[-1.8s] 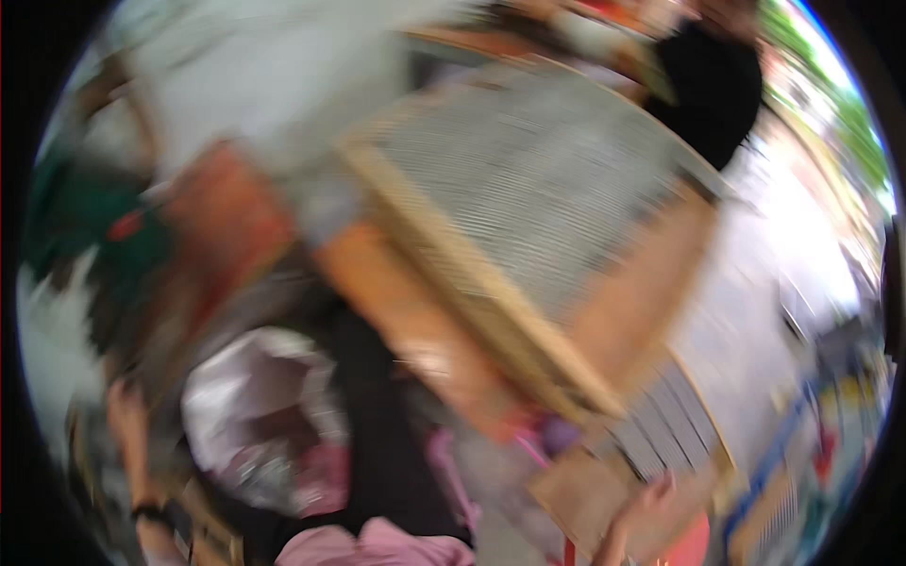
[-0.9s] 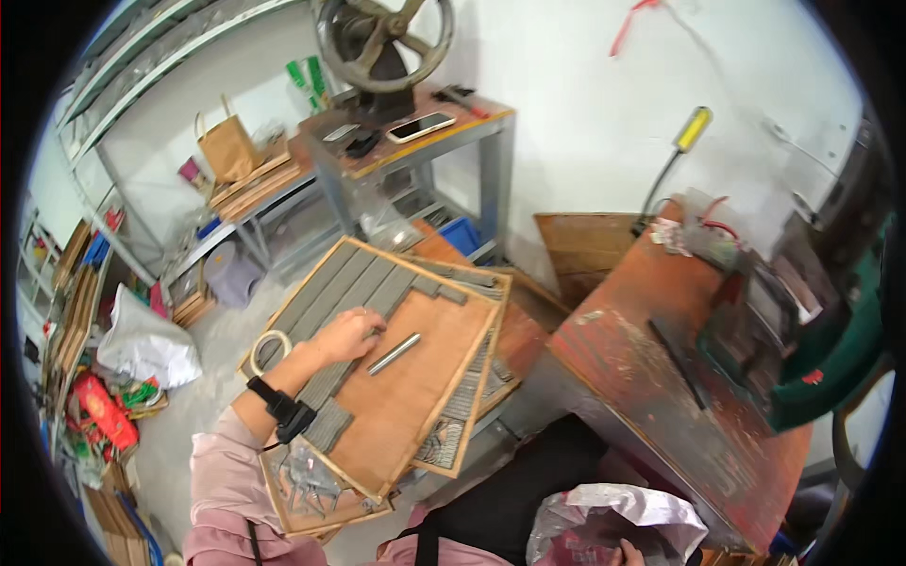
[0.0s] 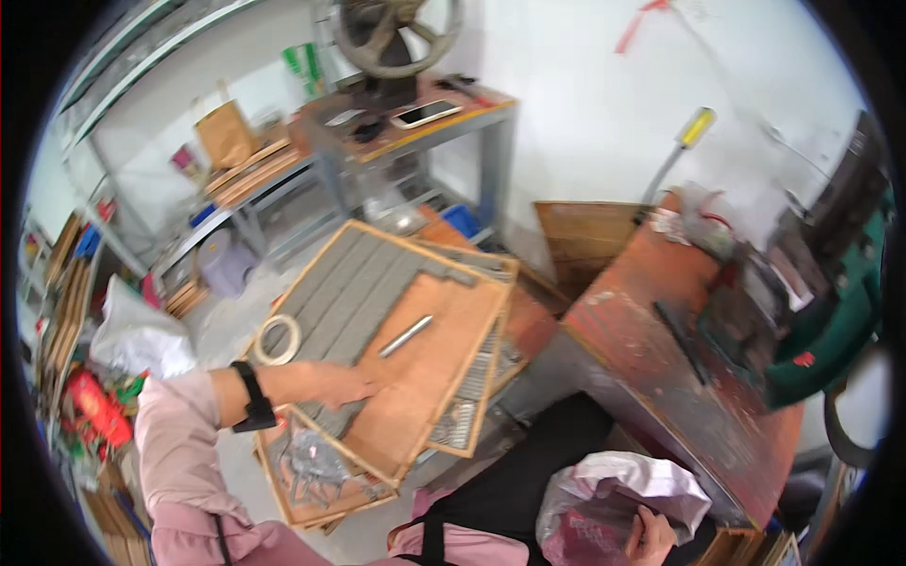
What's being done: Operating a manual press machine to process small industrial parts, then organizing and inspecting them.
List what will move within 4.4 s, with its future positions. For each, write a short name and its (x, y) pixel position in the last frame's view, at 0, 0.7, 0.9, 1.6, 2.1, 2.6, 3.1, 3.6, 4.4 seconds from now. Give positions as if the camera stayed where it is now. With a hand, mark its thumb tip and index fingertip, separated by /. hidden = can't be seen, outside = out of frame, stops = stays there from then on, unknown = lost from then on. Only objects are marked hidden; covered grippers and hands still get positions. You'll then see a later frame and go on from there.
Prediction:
block of small gray metal parts: hidden (347, 388) (451, 368) (702, 415) (764, 305) (760, 287) (770, 285) stops
flat dark metal bar: (681, 342) (681, 342) (681, 342) (681, 342) (681, 342) (681, 342) (745, 290) (744, 288) (737, 283)
open white plastic bag: (620, 512) (612, 512) (626, 511) (641, 498) stops
left hand: (338, 405)/(370, 392) (338, 402)/(367, 383) (442, 394)/(465, 365) (676, 430)/(708, 393) (745, 321)/(752, 236) (685, 313)/(689, 288) (732, 288)/(731, 265) (747, 297)/(741, 264) (737, 283)/(691, 241)
right hand: (637, 517)/(642, 505) (648, 499)/(658, 485) (678, 483)/(692, 468) (689, 437)/(729, 395) (751, 333)/(798, 312) (763, 299)/(790, 289) (772, 308)/(798, 301) (815, 402)/(834, 378) unknown

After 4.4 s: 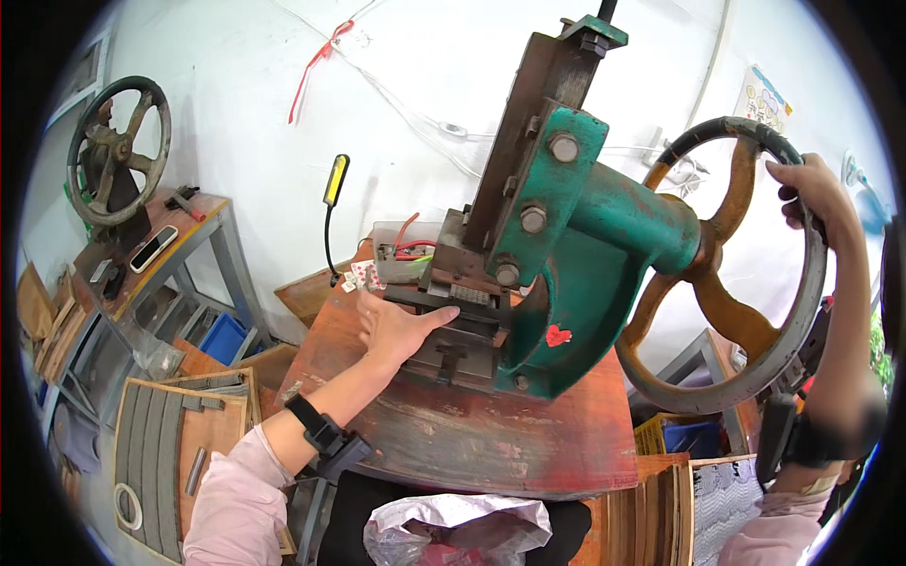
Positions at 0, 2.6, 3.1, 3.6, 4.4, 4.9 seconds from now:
flat dark metal bar: (443, 304) (452, 304) (443, 304) (443, 304) (389, 414) (389, 414)
left hand: (439, 307)/(377, 289) (463, 305)/(451, 322) (455, 308)/(446, 310) (453, 310)/(436, 299) (397, 362)/(388, 322) (462, 314)/(452, 282)
right hand: (775, 165)/(788, 182) (744, 364)/(745, 360) (796, 287)/(796, 307) (750, 345)/(757, 347) (790, 188)/(805, 211) (789, 187)/(806, 210)

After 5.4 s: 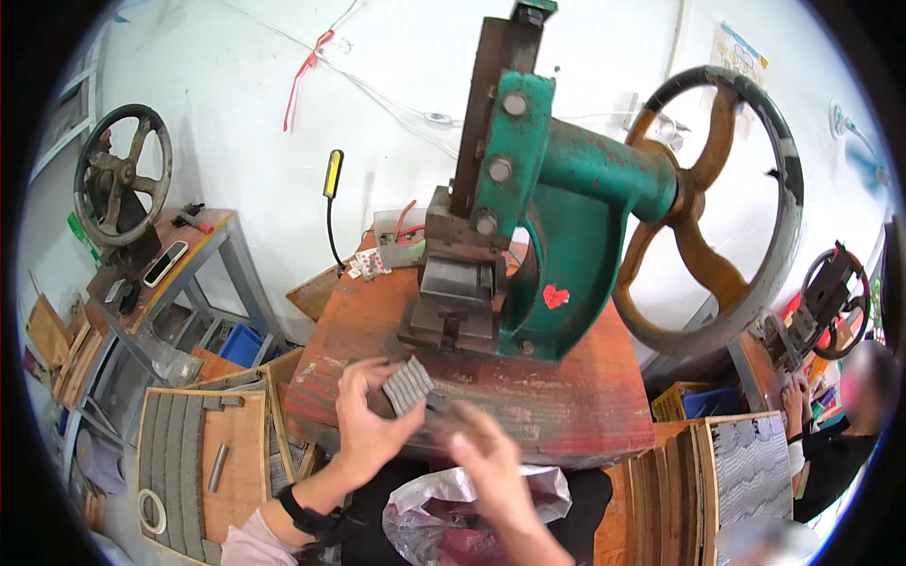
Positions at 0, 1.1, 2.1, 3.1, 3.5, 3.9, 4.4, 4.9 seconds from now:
block of small gray metal parts: (408, 385) (506, 445) (563, 488) outside outside hidden hidden hidden
open white plastic bag: (467, 518) (467, 518) (467, 518) (467, 518) (467, 518) (467, 518) (467, 523) (447, 527)
left hand: (418, 401)/(394, 373) (499, 459)/(493, 427) (484, 421)/(494, 365) (429, 355)/(441, 338) (435, 360)/(447, 344) (302, 417)/(303, 407) (222, 549)/(227, 537) (225, 559)/(230, 543)
right hand: (454, 433)/(458, 404) (512, 467)/(520, 422) (548, 507)/(567, 479) outside outside outside (453, 544)/(453, 534) (416, 540)/(404, 530)

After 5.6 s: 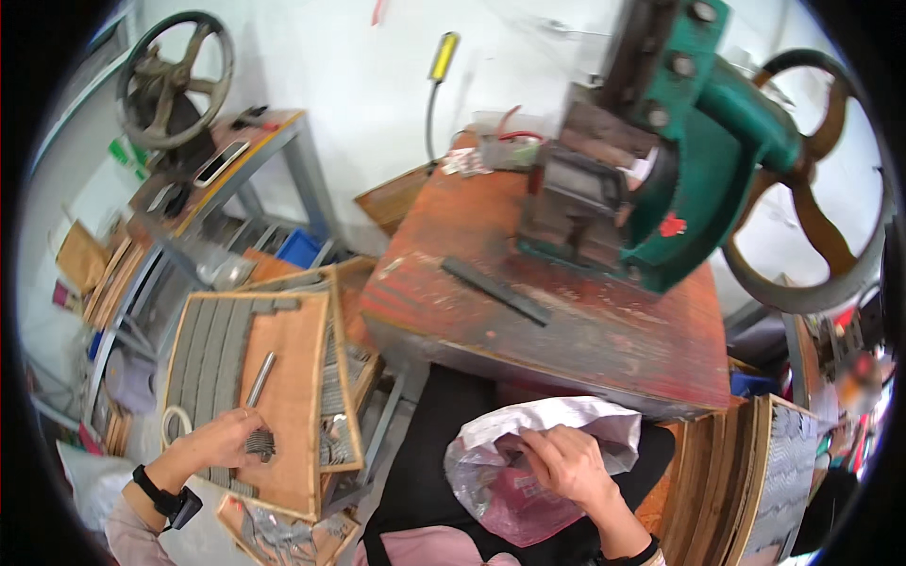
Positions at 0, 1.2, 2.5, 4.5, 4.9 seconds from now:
block of small gray metal parts: (259, 443) (601, 289) (584, 172) stops
flat dark metal bar: (495, 290) (495, 290) (570, 184) (566, 174) (568, 173)
open white plastic bag: (535, 467) (555, 442) stops
left hand: (262, 462)/(269, 432) (583, 306)/(597, 246) (547, 188)/(536, 166) (573, 181)/(556, 174) (571, 184)/(558, 182)
right hand: (531, 452)/(526, 433) (605, 311)/(634, 255) (664, 276)/(696, 225) (875, 201)/(873, 212) (844, 270)/(842, 270)

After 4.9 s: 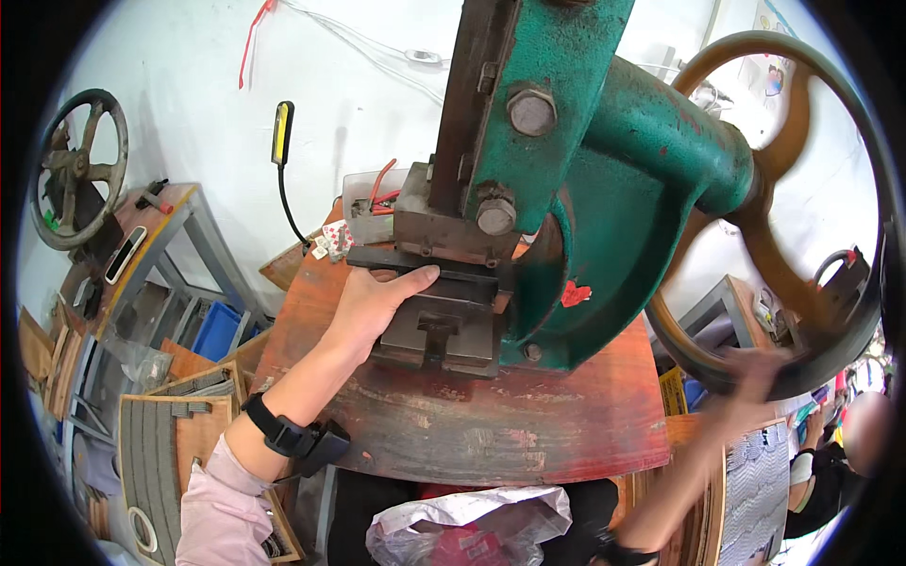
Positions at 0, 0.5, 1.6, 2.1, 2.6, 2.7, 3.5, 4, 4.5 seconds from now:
block of small gray metal parts: (454, 249) (454, 249) (454, 249) (455, 250) (453, 249) (450, 250) (410, 506) (456, 536) (460, 451)
flat dark metal bar: (423, 266) (426, 265) (389, 421) (368, 467) stops
left hand: (436, 271)/(427, 263) (433, 272)/(418, 258) (364, 394)/(354, 350) (448, 265)/(440, 239) (451, 265)/(441, 229) (455, 265)/(444, 231) (417, 507)/(390, 500) (467, 532)/(446, 527) (468, 461)/(448, 404)

